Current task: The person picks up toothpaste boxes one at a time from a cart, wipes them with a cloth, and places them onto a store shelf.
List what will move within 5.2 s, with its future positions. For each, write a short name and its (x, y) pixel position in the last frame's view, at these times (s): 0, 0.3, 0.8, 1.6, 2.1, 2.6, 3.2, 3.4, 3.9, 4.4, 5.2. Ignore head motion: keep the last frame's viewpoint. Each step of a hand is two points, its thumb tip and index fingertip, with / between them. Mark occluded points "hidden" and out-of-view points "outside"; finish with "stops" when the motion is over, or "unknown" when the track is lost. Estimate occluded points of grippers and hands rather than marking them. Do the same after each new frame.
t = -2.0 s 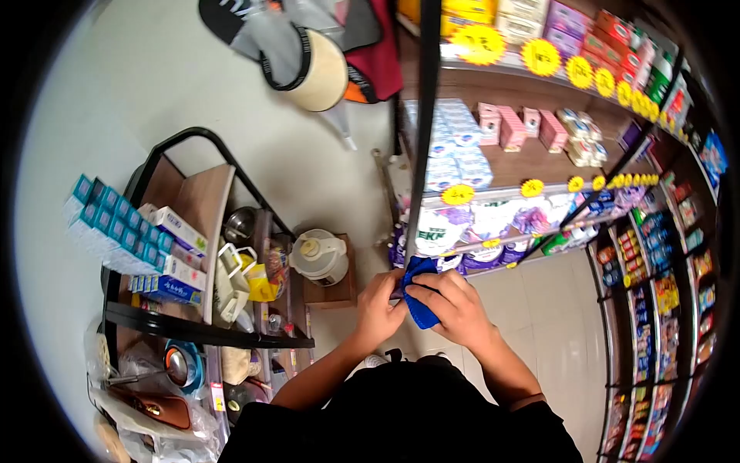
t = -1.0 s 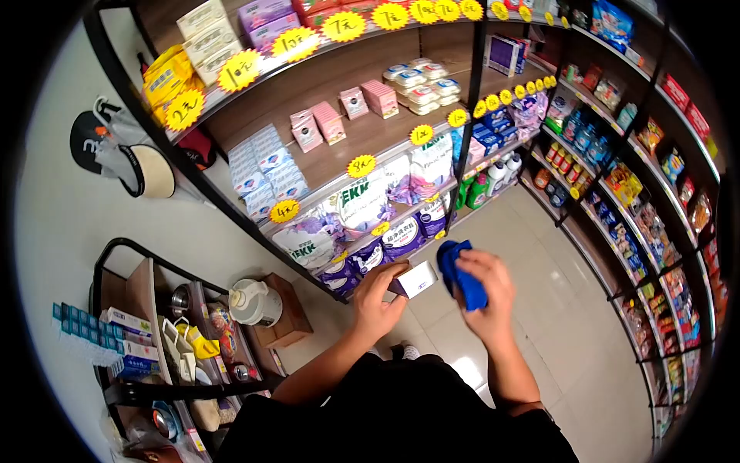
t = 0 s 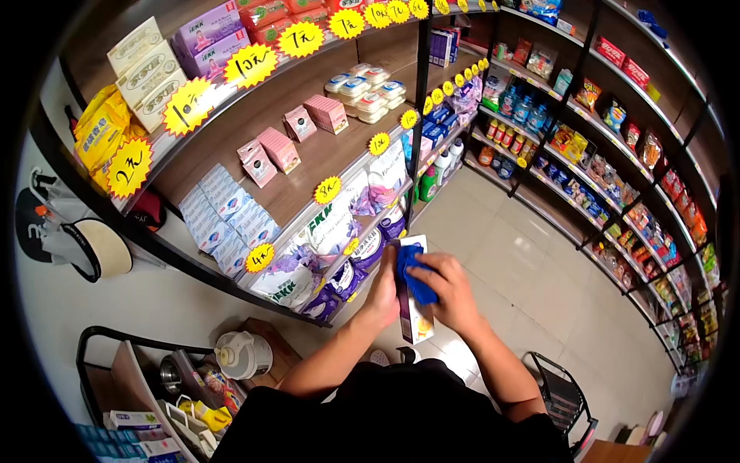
blue cloth: (415, 275) (414, 322) (471, 266) (555, 225) (554, 152) (555, 133) (578, 153) (581, 151) (571, 125) (571, 154) (569, 122)
white and purple toothpaste box: (415, 291) (414, 275) (461, 240) (548, 205) (541, 170) (544, 148) (553, 135) (552, 136) (561, 148) (549, 130) (561, 147)
left hand: (386, 249)/(408, 245) (391, 237)/(419, 240) (438, 203)/(463, 209) (551, 187)/(547, 188) (532, 146)/(543, 150) (534, 126)/(544, 131) (543, 119)/(547, 123) (549, 123)/(549, 128) (552, 131)/(555, 135) (541, 120)/(545, 120) (555, 131)/(558, 137)
right hand: (425, 297)/(411, 271) (420, 335)/(409, 318) (475, 282)/(473, 256) (553, 239)/(559, 215) (553, 161)/(557, 146) (554, 140)/(557, 125) (576, 158)/(577, 147) (581, 157)/(581, 146) (571, 131)/(571, 115) (574, 162)/(571, 148) (568, 126)/(569, 115)

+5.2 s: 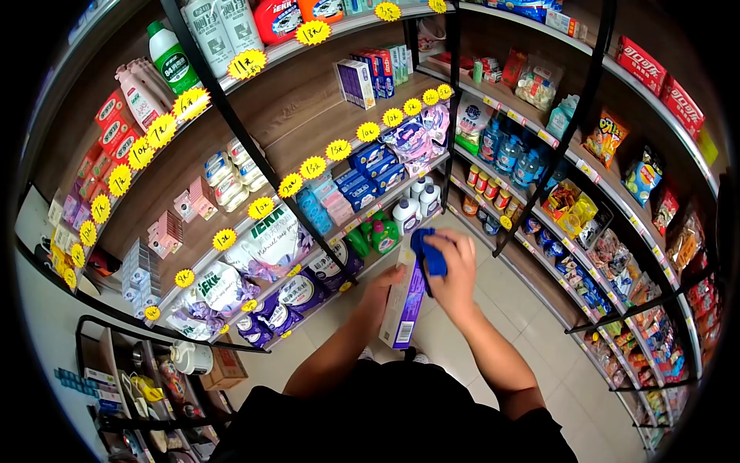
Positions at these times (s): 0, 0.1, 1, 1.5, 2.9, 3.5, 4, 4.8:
blue cloth: (429, 255) (429, 244) (424, 312) (441, 267) (383, 123) (400, 115) stops
white and purple toothpaste box: (404, 297) (404, 294) (405, 255) (384, 237) (334, 93) (334, 90) stops
left hand: (402, 265)/(417, 272) (402, 263)/(416, 270) (383, 233)/(409, 234) (366, 215)/(390, 210) (337, 102)/(329, 94) (334, 95)/(327, 90) (335, 90)/(326, 86) (335, 88)/(324, 86)
right hand: (430, 261)/(430, 240) (430, 251)/(431, 230) (421, 321)/(418, 304) (444, 245)/(440, 249) (375, 121)/(380, 111) (390, 110)/(390, 107) stops

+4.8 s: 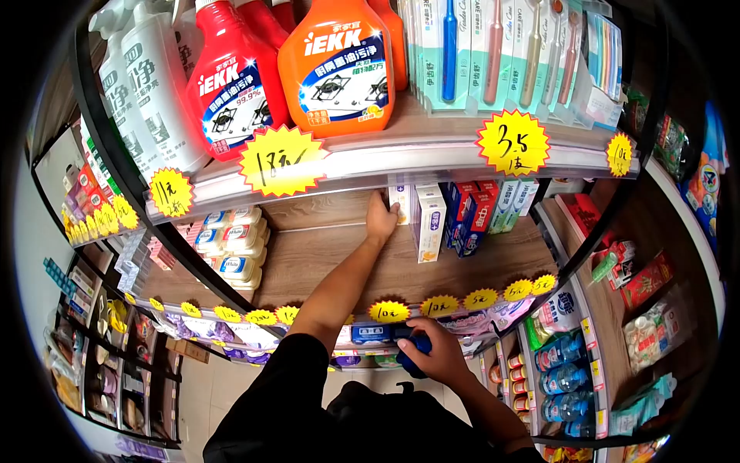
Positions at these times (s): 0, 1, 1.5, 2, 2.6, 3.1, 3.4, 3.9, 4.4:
blue cloth: (413, 353) (287, 398) (168, 447) (129, 405) (99, 340) (93, 303) (87, 278) (83, 270) (84, 268)
left hand: (396, 203)/(383, 192) (278, 397)/(279, 381) (163, 445)/(150, 428) (128, 407)/(130, 406) (98, 346)/(100, 345) (89, 327)/(90, 326) (89, 324)/(89, 323) (86, 314)/(87, 314) (82, 306)/(83, 305)
right hand: (402, 343)/(411, 326) (277, 373)/(283, 371) (167, 446)/(169, 437) (123, 397)/(127, 397) (96, 337)/(99, 333) (88, 292)/(92, 293) (81, 272)/(84, 270) (79, 271)/(74, 266) (80, 271)/(78, 267)

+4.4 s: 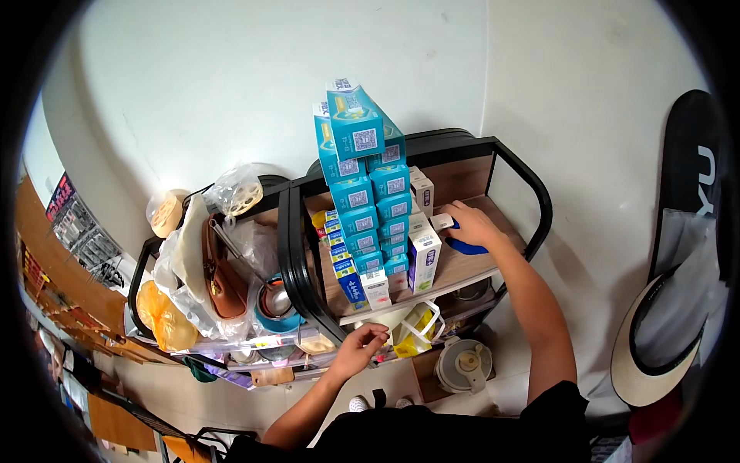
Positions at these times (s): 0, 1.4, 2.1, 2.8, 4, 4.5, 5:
blue cloth: (465, 243) (394, 342) (352, 454) outside hidden hidden hidden
white and purple toothpaste box: (442, 221) (387, 371) (382, 427) outside hidden hidden hidden
left hand: (383, 337)/(385, 332) (380, 340)/(399, 334) (375, 406)/(400, 407) unknown
right hand: (447, 233)/(446, 213) (386, 349)/(395, 325) (341, 452)/(349, 449) outside unknown

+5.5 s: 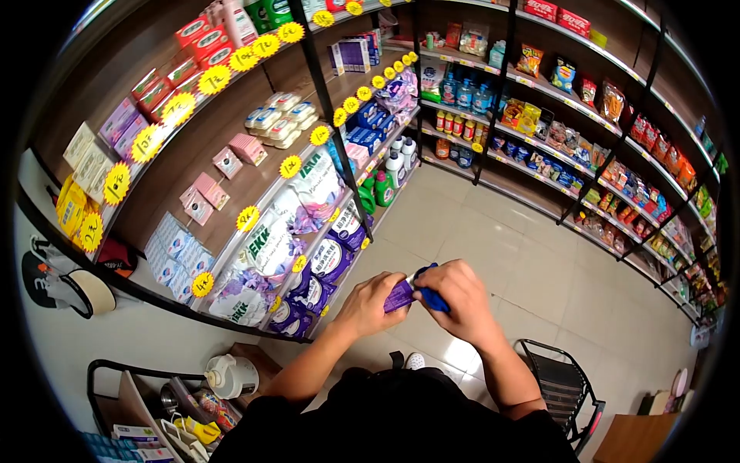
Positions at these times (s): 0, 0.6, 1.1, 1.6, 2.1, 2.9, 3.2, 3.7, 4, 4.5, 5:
blue cloth: (431, 292) (480, 246) (440, 157) (416, 140) (416, 125) (468, 131) (475, 143) (457, 105) (462, 147) (456, 104) (467, 129)
white and purple toothpaste box: (402, 294) (447, 262) (419, 183) (393, 157) (405, 139) (446, 138) (445, 142) (453, 151) (440, 131) (453, 141) (442, 132)
left hand: (406, 303)/(401, 273) (448, 274)/(446, 244) (421, 194)/(419, 168) (393, 169)/(387, 152) (391, 124)/(394, 117) (424, 123)/(430, 116) (428, 123)/(440, 127) (435, 136)/(442, 134) (423, 118)/(427, 114) (437, 123)/(441, 123) (423, 116)/(436, 115)
right hand: (419, 296)/(424, 283) (469, 248)/(475, 236) (430, 155)/(434, 148) (408, 138)/(411, 129) (409, 132)/(411, 118) (462, 138)/(465, 125) (469, 151)/(471, 138) (452, 110)/(454, 99) (464, 157)/(460, 142) (446, 99)/(447, 95) (462, 136)/(462, 124)

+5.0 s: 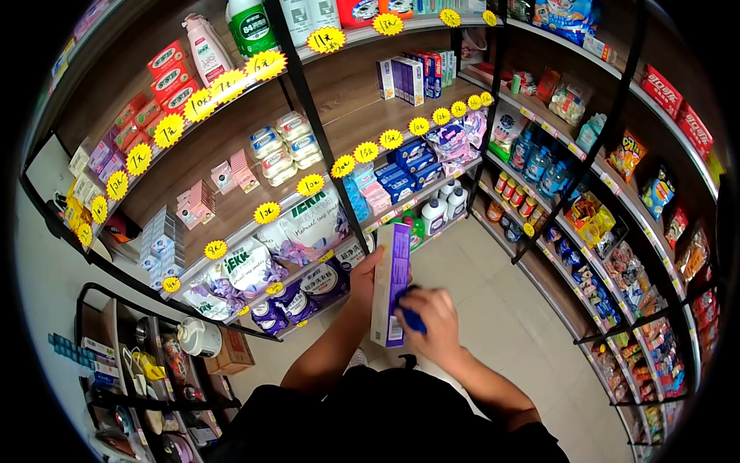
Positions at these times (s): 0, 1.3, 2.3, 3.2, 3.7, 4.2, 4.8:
blue cloth: (410, 311) (420, 312) (415, 167) (451, 130) (452, 124) (456, 122) (460, 119)
white and purple toothpaste box: (391, 285) (396, 246) (403, 130) (395, 88) (389, 86) (391, 81) (393, 78)
left hand: (379, 248)/(401, 252) (369, 220)/(388, 211) (406, 138)/(394, 124) (398, 93)/(388, 85) (388, 88)/(381, 83) (396, 86)/(383, 79) (396, 81)/(378, 76)
right hand: (397, 317)/(402, 304) (415, 317)/(415, 304) (400, 166)/(419, 154) (443, 127)/(445, 120) (444, 121)/(446, 115) unknown

